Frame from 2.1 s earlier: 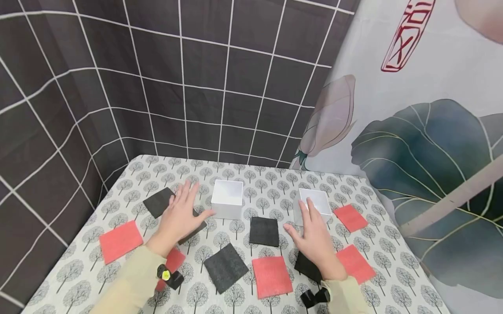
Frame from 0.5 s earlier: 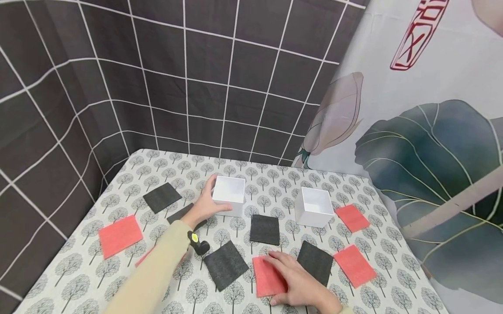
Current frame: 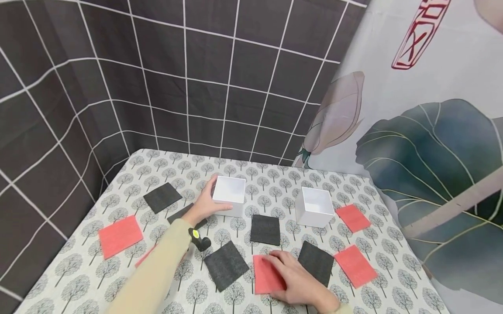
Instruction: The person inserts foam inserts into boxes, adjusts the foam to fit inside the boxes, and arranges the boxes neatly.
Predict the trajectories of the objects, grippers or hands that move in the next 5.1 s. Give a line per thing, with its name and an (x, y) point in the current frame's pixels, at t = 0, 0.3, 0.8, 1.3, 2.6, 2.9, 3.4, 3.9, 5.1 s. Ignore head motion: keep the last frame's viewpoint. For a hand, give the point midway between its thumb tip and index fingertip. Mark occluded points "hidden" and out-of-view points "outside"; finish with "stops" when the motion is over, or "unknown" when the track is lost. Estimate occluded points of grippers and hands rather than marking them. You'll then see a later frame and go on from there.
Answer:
red foam square: (269, 275) (267, 273) (268, 267) (265, 277) (265, 257) (263, 246) (258, 225) (251, 207) (229, 183)
right hand: (269, 277) (269, 275) (272, 268) (267, 275) (269, 258) (268, 246) (263, 224) (255, 206) (234, 184)

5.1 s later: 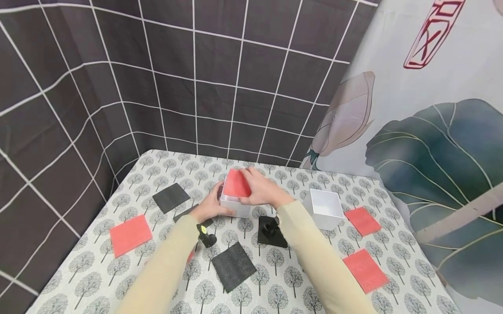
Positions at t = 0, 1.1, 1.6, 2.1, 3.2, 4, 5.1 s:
right hand: (241, 185) (238, 188) (236, 192) (251, 185) (248, 193) (253, 184) (279, 197)

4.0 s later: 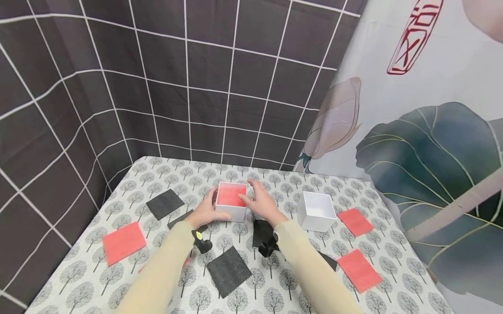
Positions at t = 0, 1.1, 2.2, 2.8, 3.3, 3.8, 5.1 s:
red foam square: (359, 270) (359, 270) (359, 270) (359, 270) (352, 266) (351, 263) (351, 260)
right hand: (246, 187) (273, 199) (327, 225) (352, 240) (361, 261) (360, 268) (356, 264)

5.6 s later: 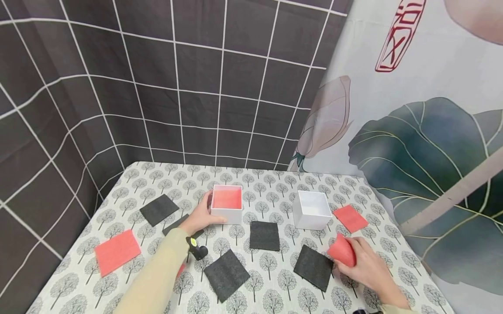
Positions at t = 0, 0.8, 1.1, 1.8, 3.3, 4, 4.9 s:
red foam square: (341, 250) (315, 239) (303, 231) (276, 217) (247, 203) (228, 195) (223, 194)
right hand: (345, 251) (317, 239) (303, 232) (278, 217) (247, 205) (233, 197) (224, 196)

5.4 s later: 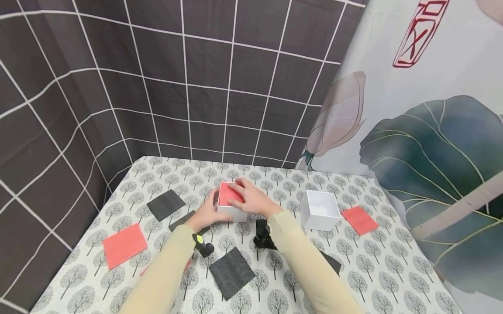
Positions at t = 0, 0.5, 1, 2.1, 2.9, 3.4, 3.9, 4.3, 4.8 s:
right hand: (230, 193) (232, 189) (245, 190) (241, 194) (229, 195) (229, 194) (241, 193) (248, 198) (263, 207)

